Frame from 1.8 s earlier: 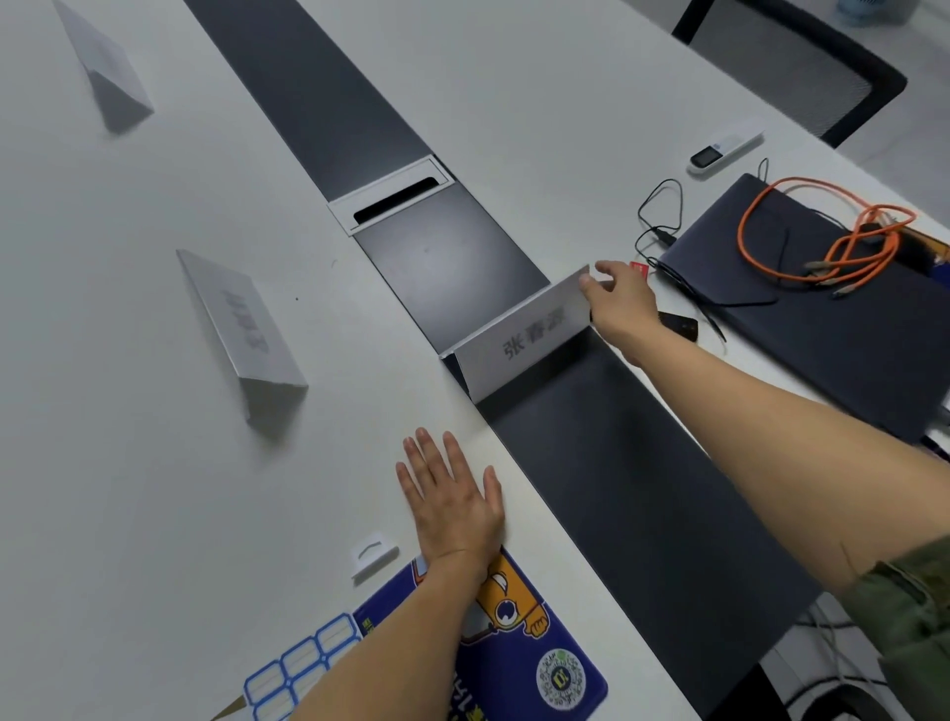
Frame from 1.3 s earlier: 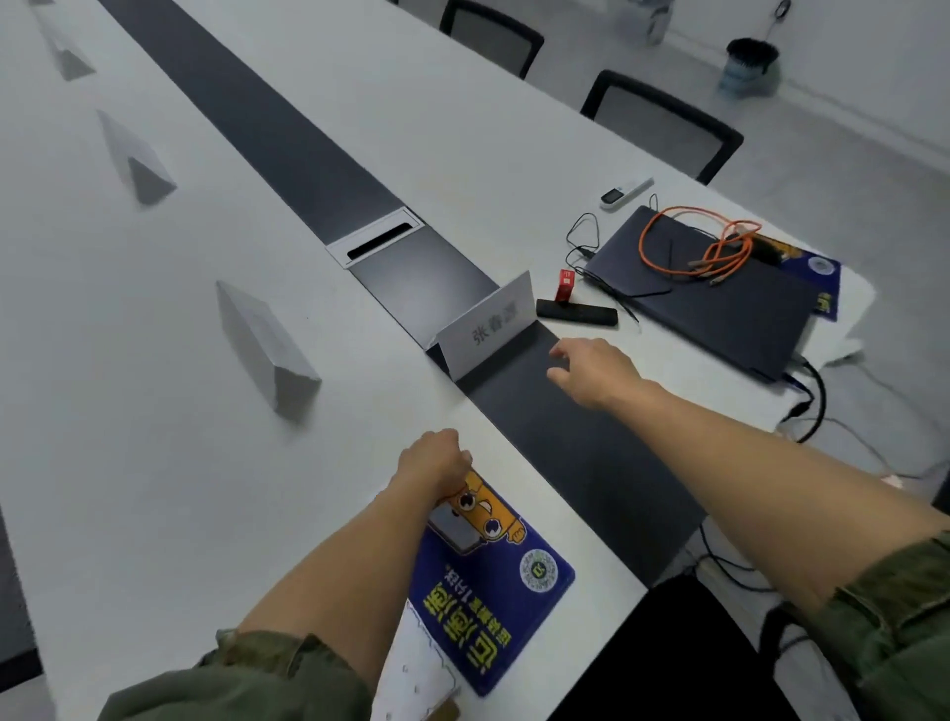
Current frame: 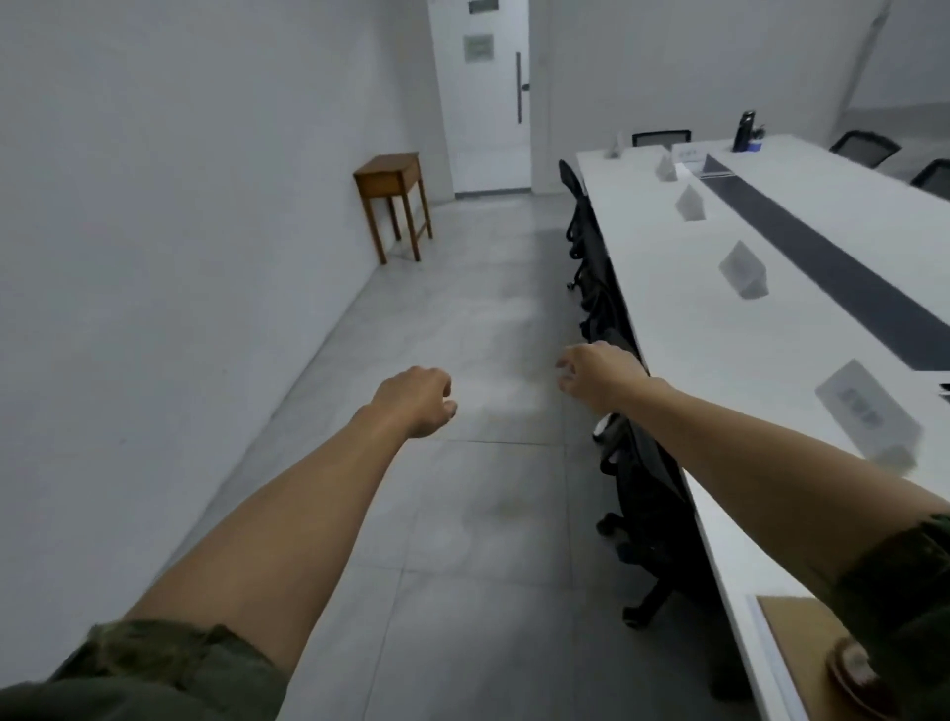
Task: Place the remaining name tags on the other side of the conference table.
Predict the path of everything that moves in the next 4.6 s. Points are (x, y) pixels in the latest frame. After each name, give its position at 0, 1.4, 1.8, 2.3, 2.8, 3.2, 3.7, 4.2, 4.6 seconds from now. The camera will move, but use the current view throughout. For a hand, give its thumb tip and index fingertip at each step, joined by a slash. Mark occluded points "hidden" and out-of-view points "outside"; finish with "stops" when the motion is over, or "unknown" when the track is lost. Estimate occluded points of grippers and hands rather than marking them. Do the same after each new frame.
left hand: (453, 401)/(444, 389) (380, 210)/(377, 212) (407, 187)/(406, 190) (422, 161)/(420, 164) (442, 139)/(441, 141) (464, 132)/(464, 134) (496, 121)/(497, 123) (542, 117)/(542, 120) (577, 118)/(579, 121)
right hand: (559, 379)/(558, 369) (431, 203)/(436, 200) (449, 183)/(454, 180) (455, 156)/(459, 154) (471, 136)/(476, 135) (493, 134)/(499, 134) (523, 124)/(529, 124) (563, 122)/(570, 123) (603, 123)/(611, 123)

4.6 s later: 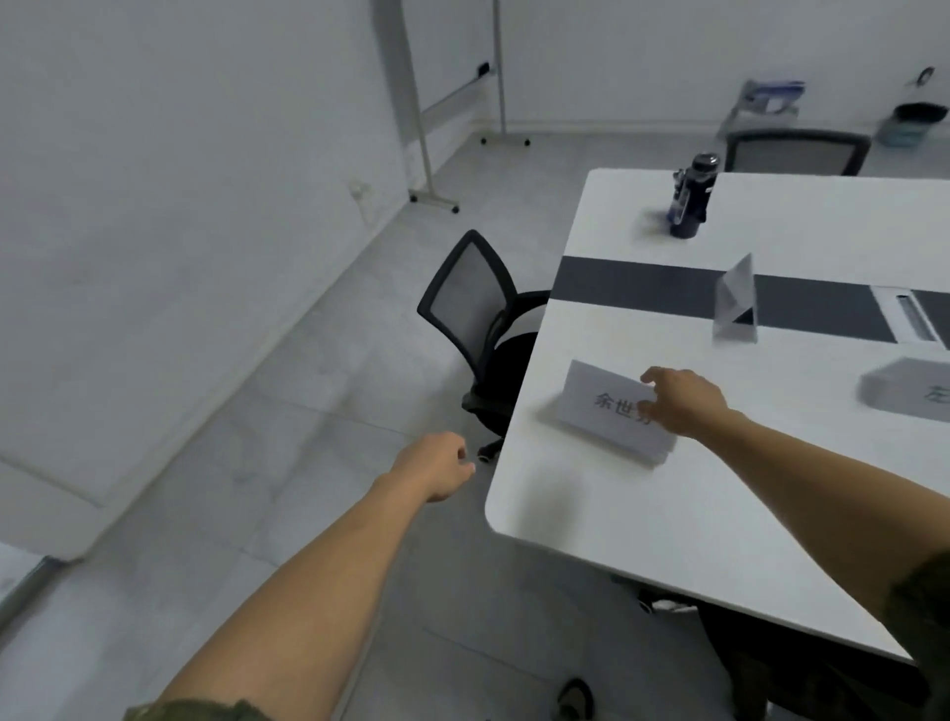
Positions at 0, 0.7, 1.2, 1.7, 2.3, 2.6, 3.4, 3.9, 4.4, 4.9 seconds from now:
white name tent card 余世芬: (617, 409) (617, 409) (723, 392) (759, 445) (761, 422) (760, 421) (657, 315) (402, 287) (322, 253) (329, 187)
white name tent card 左亮平: hidden hidden (617, 407) (624, 409) (621, 398) (628, 391) (533, 335) (298, 341) (241, 301) (258, 215)
left hand: (473, 464)/(460, 456) (515, 385)/(508, 386) (595, 407)/(614, 376) (603, 399)/(609, 392) (607, 384)/(609, 378) (621, 359)/(621, 353) (488, 313)/(496, 292) (245, 328)/(252, 311) (197, 288)/(205, 277) (231, 204)/(232, 192)
right hand: (637, 406)/(644, 380) (639, 408)/(640, 395) (738, 402)/(747, 388) (772, 459)/(786, 452) (778, 442)/(790, 432) (778, 442)/(788, 433) (670, 332)/(679, 322) (406, 296)/(414, 288) (323, 256)/(329, 248) (329, 186)/(337, 182)

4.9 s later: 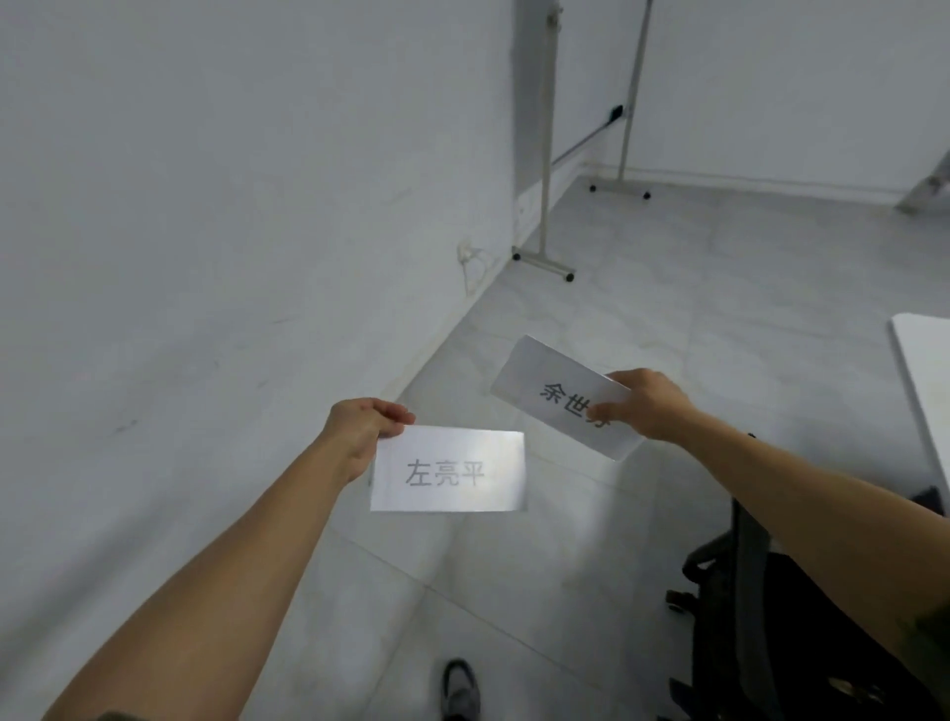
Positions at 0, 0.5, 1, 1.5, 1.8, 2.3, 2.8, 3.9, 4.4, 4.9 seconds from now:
white name tent card 余世芬: (568, 397) (614, 257) (730, 217) (810, 175) (873, 153) outside outside outside outside outside
white name tent card 左亮平: (448, 470) (519, 290) (629, 236) (719, 179) (781, 148) (945, 146) outside outside outside outside
left hand: (399, 438)/(404, 422) (495, 251)/(496, 238) (621, 199)/(627, 184) (713, 150)/(718, 136) (782, 119)/(790, 106) outside outside outside outside outside
right hand: (586, 415)/(591, 397) (626, 266)/(633, 259) (738, 220)/(747, 216) (813, 171)/(823, 169) (874, 145)/(887, 144) outside outside outside outside outside

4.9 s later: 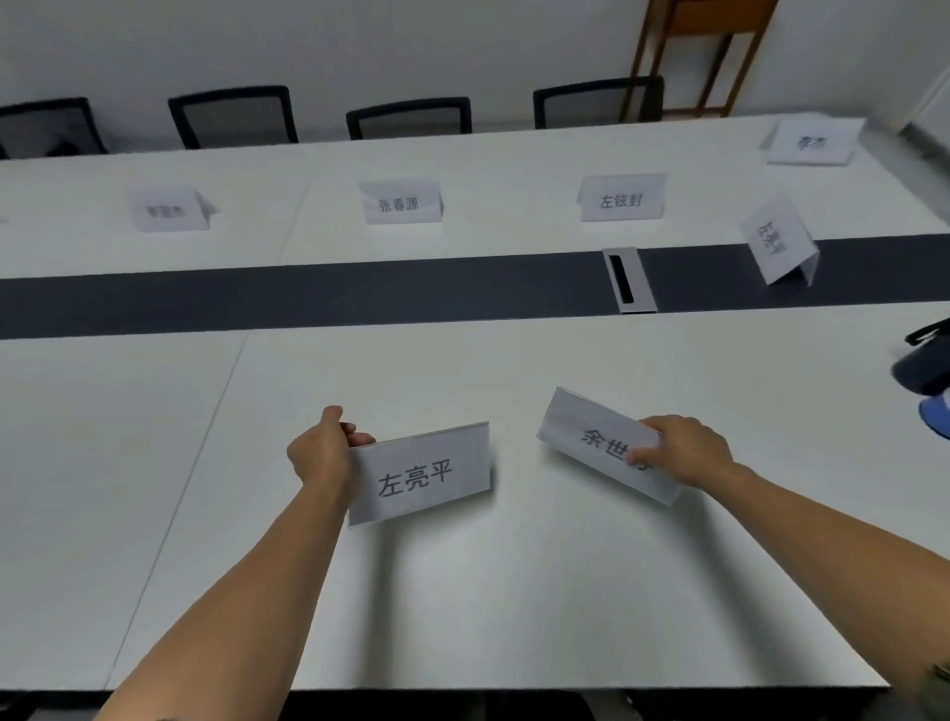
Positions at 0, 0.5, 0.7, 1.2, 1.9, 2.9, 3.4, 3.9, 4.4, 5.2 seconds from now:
white name tent card 余世芬: (610, 444) (571, 379) (571, 374) (576, 376) (586, 384) (638, 385) (720, 391) (721, 384) (715, 383) (711, 382)
white name tent card 左亮平: (420, 473) (422, 406) (416, 404) (407, 406) stops
left hand: (339, 412)/(352, 432) (361, 365)/(366, 372) (365, 362)/(370, 371) (370, 372)/(366, 375) (540, 477)/(531, 466) (594, 475)/(554, 459) (594, 472)/(555, 457) (596, 472)/(556, 456) (595, 473)/(554, 458) (586, 492)/(562, 478)
right hand: (625, 456)/(627, 437) (590, 387)/(594, 370) (592, 386)/(596, 369) (607, 397)/(617, 363) (698, 464)/(715, 451) (678, 404)/(682, 415) (793, 395)/(802, 379) (742, 388)/(739, 354) (743, 387)/(740, 352) (721, 447)/(713, 433)

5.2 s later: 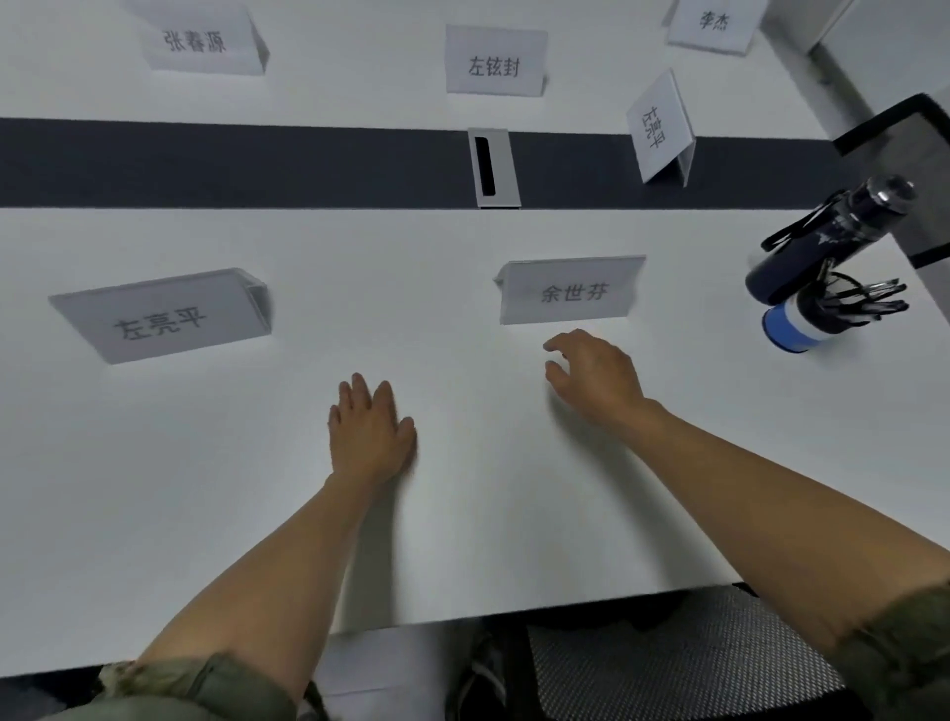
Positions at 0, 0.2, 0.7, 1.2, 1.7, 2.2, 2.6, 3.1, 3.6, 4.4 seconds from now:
white name tent card 左亮平: (163, 317) (163, 317) (163, 317) (151, 317) (185, 304) (160, 295) (120, 291) (105, 305) (105, 305) hidden
left hand: (404, 417)/(383, 402) (332, 434)/(332, 426) outside outside outside outside outside outside outside outside
right hand: (551, 361)/(548, 344) (482, 380)/(481, 365) (169, 444)/(188, 420) (107, 354)/(132, 304) (118, 289)/(147, 265) (104, 281)/(127, 262) (108, 286)/(118, 249) (194, 470)/(226, 420) outside outside

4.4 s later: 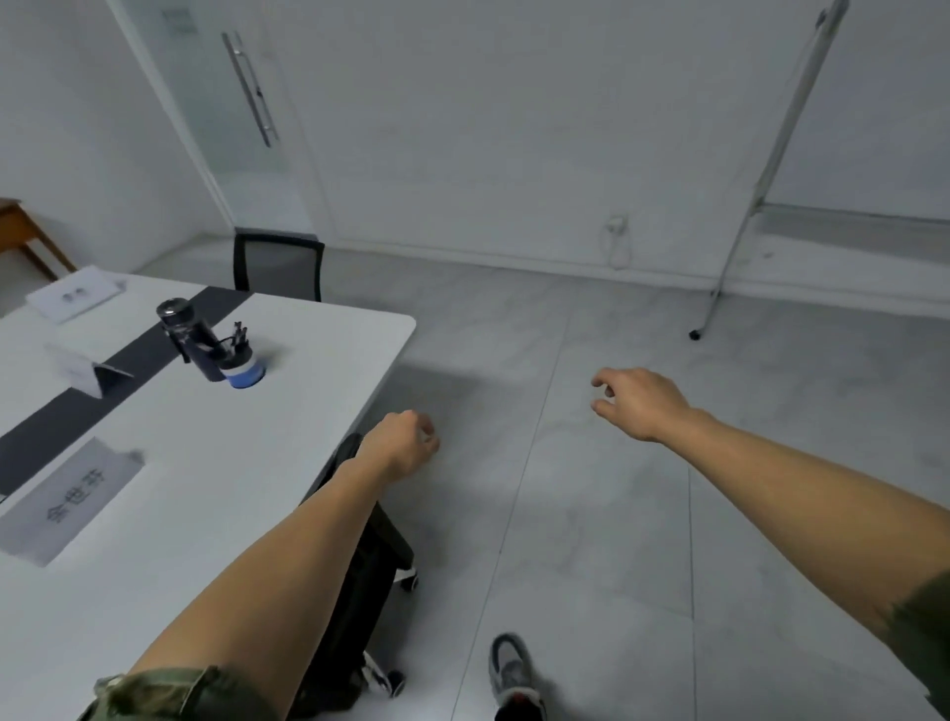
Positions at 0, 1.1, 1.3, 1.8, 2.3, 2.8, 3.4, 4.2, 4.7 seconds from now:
left hand: (434, 439)/(430, 437) (437, 202)/(431, 208) (408, 199)/(402, 205) (348, 163)/(343, 170) (294, 154)/(290, 161) (220, 166)/(217, 172) (127, 180)/(128, 188) (61, 239)/(61, 249) (75, 270)/(86, 281)
right hand: (595, 398)/(596, 379) (503, 170)/(502, 168) (465, 170)/(463, 169) (391, 142)/(389, 142) (325, 131)/(322, 132) (243, 143)/(239, 145) (136, 167)/(128, 171) (16, 228)/(4, 238) outside

